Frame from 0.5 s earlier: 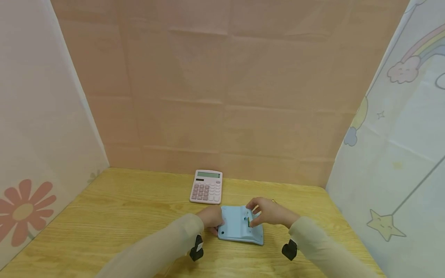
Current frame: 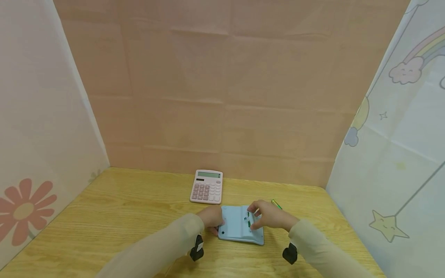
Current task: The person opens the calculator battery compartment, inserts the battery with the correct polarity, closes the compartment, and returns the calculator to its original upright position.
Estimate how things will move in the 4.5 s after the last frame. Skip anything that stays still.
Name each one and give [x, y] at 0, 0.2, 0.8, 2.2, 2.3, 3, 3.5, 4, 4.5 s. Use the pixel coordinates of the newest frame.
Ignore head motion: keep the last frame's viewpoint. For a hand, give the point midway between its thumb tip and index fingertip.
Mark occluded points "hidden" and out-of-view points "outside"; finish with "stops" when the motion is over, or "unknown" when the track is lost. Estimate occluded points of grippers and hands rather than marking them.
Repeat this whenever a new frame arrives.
right hand: [253, 223] [252, 224] [252, 223] [252, 223] [251, 223] [253, 222] [252, 222] [260, 214] [259, 223]

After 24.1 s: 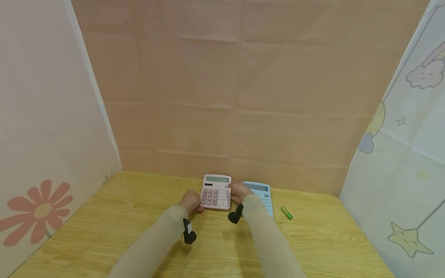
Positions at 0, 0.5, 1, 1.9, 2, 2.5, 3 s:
pink calculator: [216, 192] [219, 187] [223, 189] [226, 191] [226, 192] [232, 194] [233, 192]
left hand: [200, 201] [205, 198] [210, 201] [211, 202] [212, 202] [217, 203] [217, 199]
right hand: [231, 184] [237, 178] [243, 179] [245, 181] [246, 182] [252, 184] [254, 185]

